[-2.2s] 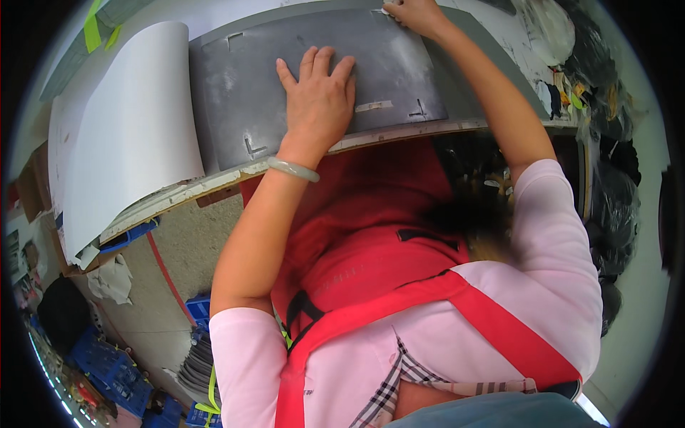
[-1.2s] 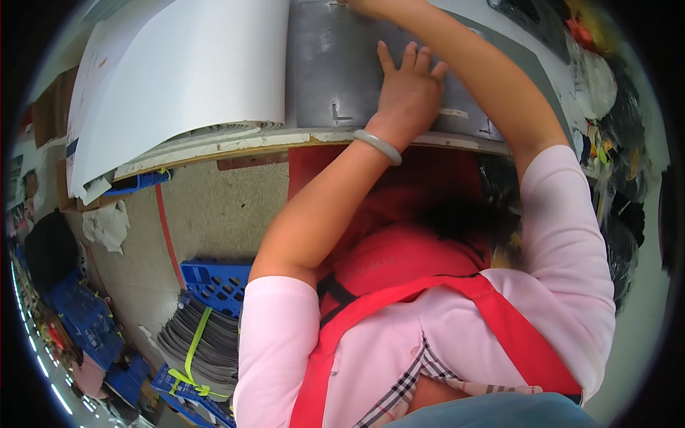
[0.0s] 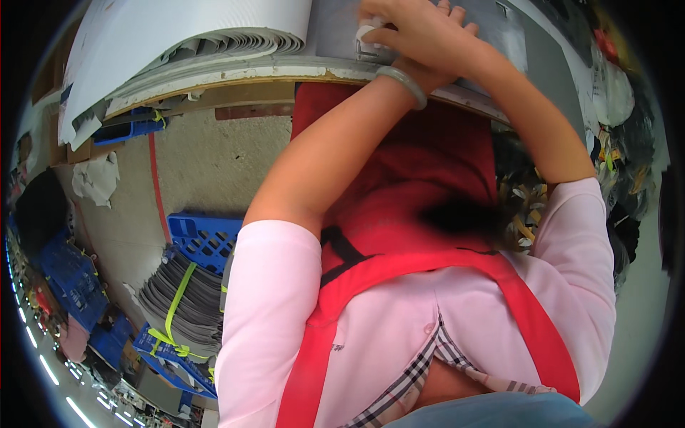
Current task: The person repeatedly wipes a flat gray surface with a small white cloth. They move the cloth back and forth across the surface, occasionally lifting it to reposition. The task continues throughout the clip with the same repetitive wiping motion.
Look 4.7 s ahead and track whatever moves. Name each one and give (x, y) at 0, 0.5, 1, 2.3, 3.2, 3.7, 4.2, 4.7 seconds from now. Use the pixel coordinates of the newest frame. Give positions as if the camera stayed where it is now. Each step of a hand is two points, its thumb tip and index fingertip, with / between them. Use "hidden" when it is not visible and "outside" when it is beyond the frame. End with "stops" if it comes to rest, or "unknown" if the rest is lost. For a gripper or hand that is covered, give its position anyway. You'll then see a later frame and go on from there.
gray template board with slots: (345, 21) (345, 21) (345, 21) (515, 43) (509, 26) (448, 40) (440, 50) (433, 48)
small white chalk piece: (365, 33) (365, 42) (524, 33) hidden (571, 81) hidden hidden hidden
gray fabric sheet with white backing: (548, 70) (548, 70) (548, 70) (414, 46) (175, 4) outside stops
left hand: (470, 53)/(472, 24) (460, 36)/(458, 13) (467, 38)/(463, 26) (505, 99)/(511, 95) (70, 66)/(70, 67) (231, 6)/outside (376, 64)/(369, 44) (371, 62)/(365, 49)
right hand: (372, 37)/(385, 8) (379, 26)/(393, 17) (526, 33)/(522, 31) (566, 48)/(551, 31) (571, 82)/(551, 64) (523, 35)/(521, 41) (517, 40)/(518, 48) (513, 38)/(513, 44)

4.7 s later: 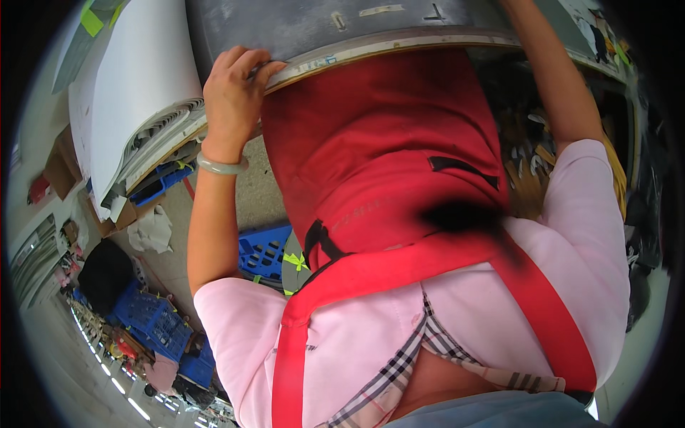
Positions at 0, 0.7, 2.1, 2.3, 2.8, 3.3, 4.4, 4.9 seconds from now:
gray template board with slots: (326, 15) (315, 7) (331, 9) stops
small white chalk piece: hidden hidden (427, 14) (427, 15) (443, 4) outside outside outside
left hand: (277, 64)/(265, 57) (275, 65)/(263, 58) outside outside outside outside outside outside
right hand: outside outside (431, 17)/(434, 12) (432, 17)/(436, 11) (444, 7)/(448, 9) outside outside outside

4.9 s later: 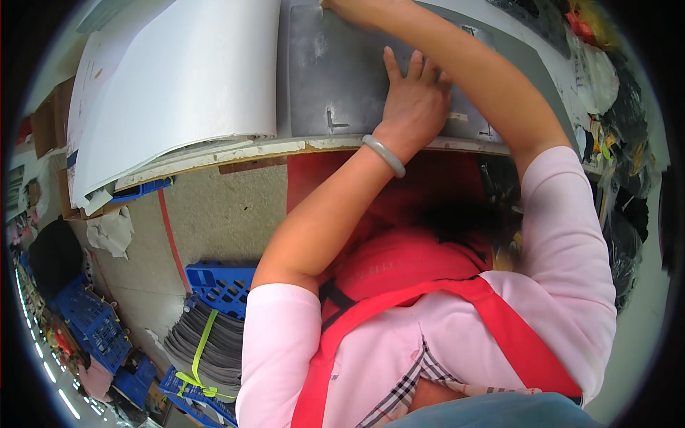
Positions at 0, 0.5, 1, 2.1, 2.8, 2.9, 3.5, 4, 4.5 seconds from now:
gray template board with slots: (375, 73) (375, 73) (375, 73) (375, 73) (398, 63) (420, 61) (393, 64) (420, 46) (390, 58)
small white chalk piece: (322, 4) (334, 12) (339, 105) hidden hidden hidden hidden hidden (570, 69)
gray fabric sheet with white backing: (530, 75) (530, 75) (530, 75) (530, 75) (530, 75) (530, 75) (530, 75) (346, 97) hidden
left hand: (446, 91)/(447, 70) (450, 89)/(449, 73) (450, 92)/(450, 70) (456, 83)/(455, 59) (470, 167)/(480, 159) (437, 154)/(444, 140) (389, 124)/(397, 108) (484, 90)/(484, 79) outside
right hand: (324, 2)/(326, 1) (333, 3)/(334, 8) (337, 94)/(345, 86) (424, 52)/(420, 50) (500, 47)/(488, 38) (501, 46)/(488, 37) (500, 49)/(487, 42) (547, 68)/(531, 50) (572, 70)/(556, 53)

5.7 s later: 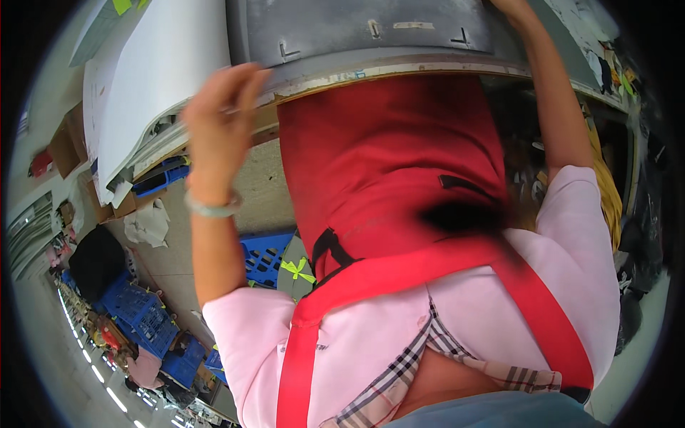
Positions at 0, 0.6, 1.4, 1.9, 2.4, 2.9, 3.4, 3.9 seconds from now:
gray template board with slots: (362, 21) (360, 32) (354, 23) (360, 26) (311, 25) stops
small white chalk piece: hidden hidden hidden hidden (458, 20) (453, 40) (464, 29) outside
left hand: (261, 74)/(253, 64) (306, 72)/(296, 60) (299, 74)/(292, 66) (336, 50)/(326, 43) (388, 14)/(381, 11) (391, 12)/(388, 5) (390, 12)/(387, 4) (389, 17)/outside
right hand: outside outside outside outside (458, 22)/(461, 29) (455, 41)/(462, 37) (465, 28)/(467, 27) outside

